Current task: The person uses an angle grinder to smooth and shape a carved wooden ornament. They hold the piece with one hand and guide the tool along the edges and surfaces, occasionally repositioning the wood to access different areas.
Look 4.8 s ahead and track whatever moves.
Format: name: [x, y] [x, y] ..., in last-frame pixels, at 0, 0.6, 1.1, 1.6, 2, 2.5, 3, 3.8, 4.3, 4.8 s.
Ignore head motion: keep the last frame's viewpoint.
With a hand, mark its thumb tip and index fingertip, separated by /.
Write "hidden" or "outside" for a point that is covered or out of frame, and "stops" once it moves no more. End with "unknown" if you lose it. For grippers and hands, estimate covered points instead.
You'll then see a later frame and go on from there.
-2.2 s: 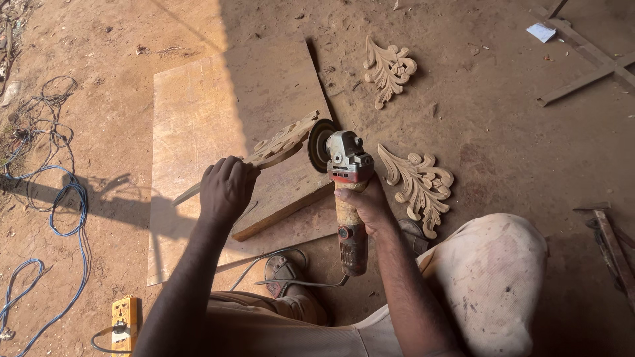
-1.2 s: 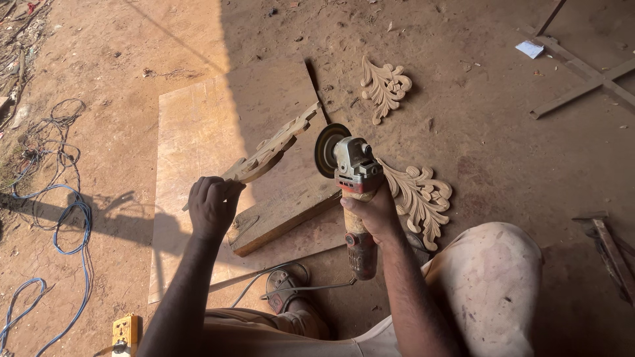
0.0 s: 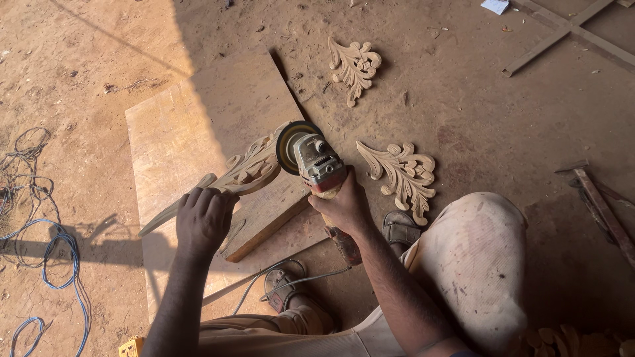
red and silver angle grinder: [325, 186] [336, 186] [325, 186] [334, 188] [351, 178] [357, 175] [359, 178] [301, 204] [321, 201] [338, 197]
carved wooden leaf ornament: [236, 177] [244, 174] [238, 177] [239, 176] [244, 187] [254, 208] [250, 207] [209, 169] [214, 189] [219, 194]
left hand: [238, 197]/[228, 198] [231, 199]/[217, 205] [236, 197]/[226, 201] [235, 204]/[224, 209] [245, 207]/[242, 206] [265, 215]/[250, 207] [265, 169]/[248, 160] [208, 161]/[164, 159] [184, 177]/[146, 188] [191, 185]/[170, 188]
right hand: [311, 200]/[331, 173] [324, 193]/[324, 169] [312, 200]/[331, 170] [323, 197]/[322, 169] [340, 182]/[345, 157] [350, 174]/[358, 157] [355, 174]/[357, 170] [292, 209]/[287, 188] [310, 202]/[312, 182] [326, 191]/[332, 171]

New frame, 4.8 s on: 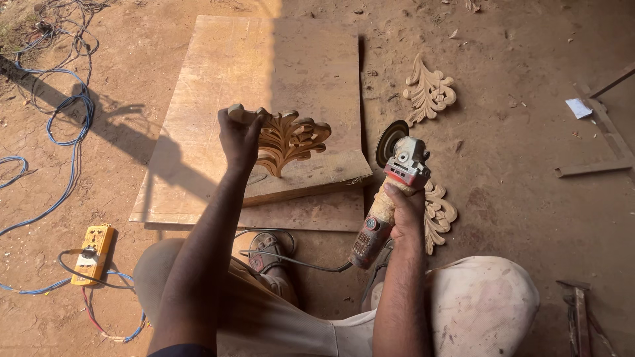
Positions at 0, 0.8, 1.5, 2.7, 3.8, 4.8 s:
red and silver angle grinder: [393, 195] [389, 192] [357, 198] [345, 202] [343, 200] [351, 197]
carved wooden leaf ornament: [281, 139] [239, 140] [273, 149] [302, 155] [294, 142] [304, 141]
left hand: [262, 117]/[241, 110] [245, 120]/[217, 102] [298, 138]/[287, 132] [330, 154]/[320, 150] [292, 132]/[293, 131] [292, 139]/[288, 144]
right hand: [386, 186]/[397, 170] [382, 184]/[390, 170] [345, 197]/[362, 184] [332, 204]/[359, 185] [337, 198]/[340, 182] [346, 192]/[349, 172]

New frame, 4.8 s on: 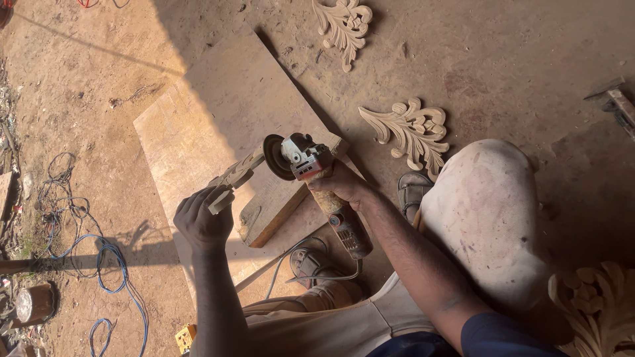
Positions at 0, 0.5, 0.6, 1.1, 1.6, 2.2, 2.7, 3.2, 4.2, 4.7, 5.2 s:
red and silver angle grinder: [320, 188] [317, 190] [319, 188] [299, 187] [314, 190] [317, 190] [323, 185] [310, 183] [332, 174] [349, 158] [348, 161]
carved wooden leaf ornament: [237, 178] [232, 180] [233, 177] [235, 187] [237, 185] [242, 185] [243, 194] [235, 178] [244, 156] [254, 195] [250, 190]
left hand: [225, 185]/[225, 191] [223, 185]/[218, 187] [225, 182]/[219, 182] [246, 181]/[236, 189] [237, 187]/[233, 185] [233, 186]/[232, 184] [210, 185]/[202, 180] [243, 181]/[244, 178] [230, 187]/[224, 186] [272, 230]/[274, 226] [290, 230]/[272, 209]
right hand: [311, 188]/[306, 168] [312, 190]/[303, 167] [313, 190]/[305, 169] [298, 204]/[308, 171] [307, 199]/[299, 173] [309, 194]/[300, 172] [314, 190]/[307, 168] [307, 201]/[319, 166] [323, 176]/[316, 155] [342, 156]/[344, 140] [342, 157]/[346, 142]

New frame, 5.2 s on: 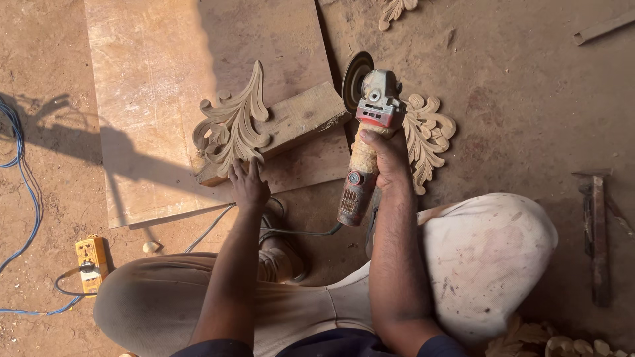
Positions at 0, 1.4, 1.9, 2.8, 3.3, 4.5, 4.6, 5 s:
red and silver angle grinder: [367, 139] [338, 151] [335, 146] [349, 148] [335, 149] [345, 149] [347, 149] [336, 150]
carved wooden leaf ornament: [235, 125] [275, 106] [279, 109] [289, 115] [296, 128] [266, 113] [255, 103] [237, 62]
left hand: [267, 182]/[254, 154] [291, 55]/[294, 48] [333, 63]/[331, 54] [315, 82]/[321, 74] [352, 80]/[338, 75] [273, 104]/[252, 80] [257, 66]/[228, 64] [192, 40]/[183, 34]
right hand: [364, 133]/[372, 116] [325, 154]/[351, 133] [324, 159]/[349, 133] [339, 152]/[365, 134] [331, 164]/[357, 135] [338, 151]/[362, 130] [337, 149]/[361, 126] [324, 153]/[349, 125]

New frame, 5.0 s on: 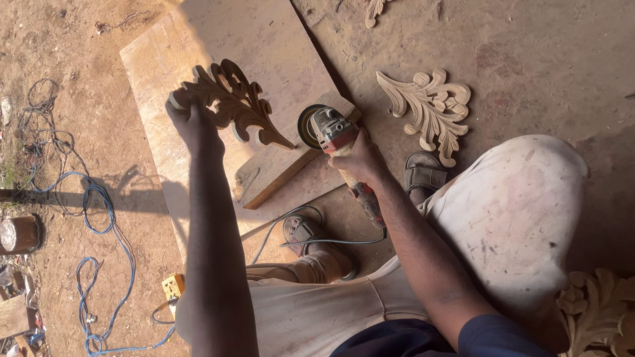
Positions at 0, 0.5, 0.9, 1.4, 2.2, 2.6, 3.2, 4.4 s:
red and silver angle grinder: [344, 159] [320, 168] [313, 173] [314, 167] [359, 129] [361, 129] [357, 145] [317, 155]
carved wooden leaf ornament: [234, 101] [251, 98] [257, 89] [226, 87] [224, 161] [243, 171] [247, 135] [238, 161]
left hand: [191, 93]/[183, 90] [202, 87]/[213, 92] [209, 104]/[218, 95] [152, 114]/[163, 103] [169, 226]/[191, 214] [179, 176]/[194, 188] [199, 128]/[182, 131] [205, 163]/[178, 177]
right hand: [332, 164]/[352, 131] [316, 183]/[331, 152] [310, 190]/[324, 157] [310, 183]/[320, 149] [380, 108]/[347, 113] [377, 111]/[350, 111] [351, 130]/[349, 130] [305, 159]/[307, 142]

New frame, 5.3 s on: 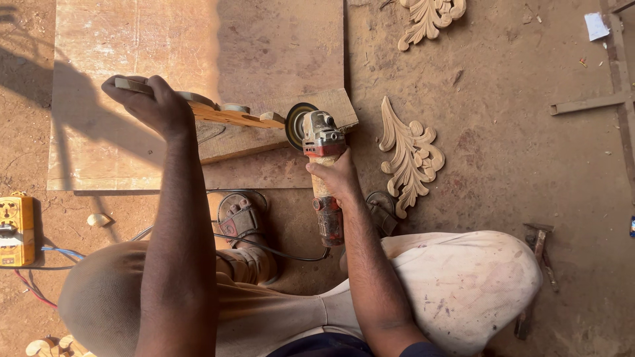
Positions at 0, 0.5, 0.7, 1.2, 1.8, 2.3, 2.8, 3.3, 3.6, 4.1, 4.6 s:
red and silver angle grinder: [323, 169] [338, 173] [345, 178] [320, 170] [325, 170] [337, 173] [340, 173] [347, 175] [353, 173] [410, 173] [410, 172]
carved wooden leaf ornament: [210, 111] [219, 114] [223, 113] [225, 114] [225, 111] [226, 109] [217, 101] [198, 108] [196, 110] [214, 104] [216, 111]
left hand: [154, 86]/[115, 74] [157, 87]/[129, 77] [161, 87]/[128, 72] [170, 83]/[147, 73] [170, 77]/[144, 69] [172, 71]/[146, 62] [152, 72]/[101, 60] [115, 90]/[78, 96] [115, 103]/[87, 118] [189, 83]/[169, 77] [204, 91]/[181, 86]
right hand: [309, 167]/[328, 145] [324, 171]/[341, 160] [334, 172]/[341, 164] [312, 166]/[315, 153] [313, 167]/[319, 154] [322, 169]/[332, 153] [330, 164]/[338, 154] [340, 163]/[345, 154] [347, 162]/[352, 149] [436, 165]/[408, 148] [439, 170]/[410, 148]

